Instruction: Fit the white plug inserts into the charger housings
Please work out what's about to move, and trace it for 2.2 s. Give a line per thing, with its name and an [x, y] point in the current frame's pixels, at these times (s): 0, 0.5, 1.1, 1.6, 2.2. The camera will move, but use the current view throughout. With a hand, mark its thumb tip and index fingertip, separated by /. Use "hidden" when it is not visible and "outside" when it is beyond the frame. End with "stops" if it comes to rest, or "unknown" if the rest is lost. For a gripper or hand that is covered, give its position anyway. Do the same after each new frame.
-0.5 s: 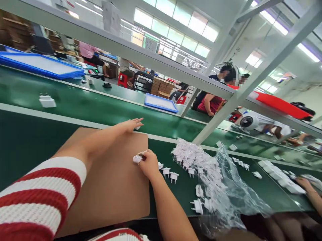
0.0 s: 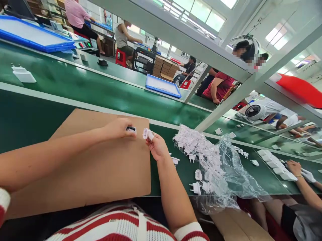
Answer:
white charger housing: [131, 130] [129, 141] [127, 144] [128, 143] hidden
white plug insert: [147, 134] [139, 139] [135, 144] [136, 142] hidden
left hand: [137, 132]/[132, 128] [137, 149]/[135, 143] [135, 150]/[131, 149] [135, 149]/[131, 148] unknown
right hand: [146, 133]/[147, 133] [138, 139]/[141, 132] [138, 146]/[131, 140] [139, 146]/[134, 142] [133, 136]/[147, 127]

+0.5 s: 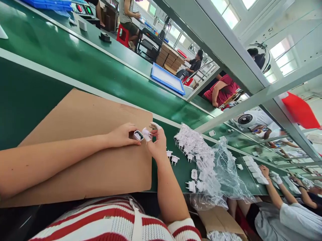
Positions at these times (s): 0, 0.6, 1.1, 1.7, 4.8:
white plug insert: [146, 134] [140, 138] [141, 136] hidden hidden
left hand: [142, 144]/[139, 136] [140, 144]/[135, 142] [140, 143]/[135, 141] unknown
right hand: [145, 133]/[148, 126] [144, 140]/[137, 133] [143, 140]/[139, 136] [138, 128]/[153, 121] [132, 136]/[142, 125]

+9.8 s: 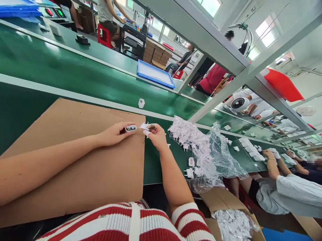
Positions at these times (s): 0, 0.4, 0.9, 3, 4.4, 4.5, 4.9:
white charger housing: [130, 128] [132, 132] [134, 133] [108, 93] stops
white plug insert: [144, 127] [146, 129] [141, 132] [108, 88] stops
white charger housing: [141, 103] [141, 103] [141, 103] [97, 83] [132, 136] stops
white plug insert: [162, 140] [162, 140] [162, 140] [139, 130] [134, 134] [135, 134] [134, 136]
left hand: [133, 133]/[135, 124] [133, 137]/[136, 129] [133, 137]/[130, 136] [107, 88]/[95, 88] [131, 140]/[130, 138] stops
right hand: [144, 131]/[147, 127] [140, 128]/[142, 123] [134, 131]/[133, 126] [140, 132]/[138, 128] [134, 134]/[131, 130] [134, 134]/[131, 130] [135, 136]/[130, 133]

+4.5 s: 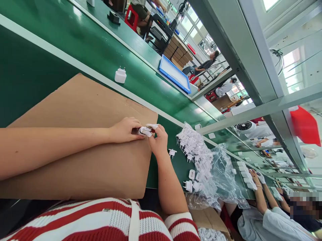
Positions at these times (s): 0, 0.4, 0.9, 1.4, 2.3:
left hand: [145, 137]/[142, 134] [144, 137]/[141, 135] [144, 138]/[141, 135] [144, 138]/[142, 135] [143, 134]/[147, 123]
right hand: [148, 131]/[146, 126] [149, 133]/[144, 129] [150, 133]/[146, 128] [150, 135]/[144, 130] [155, 140]/[162, 126]

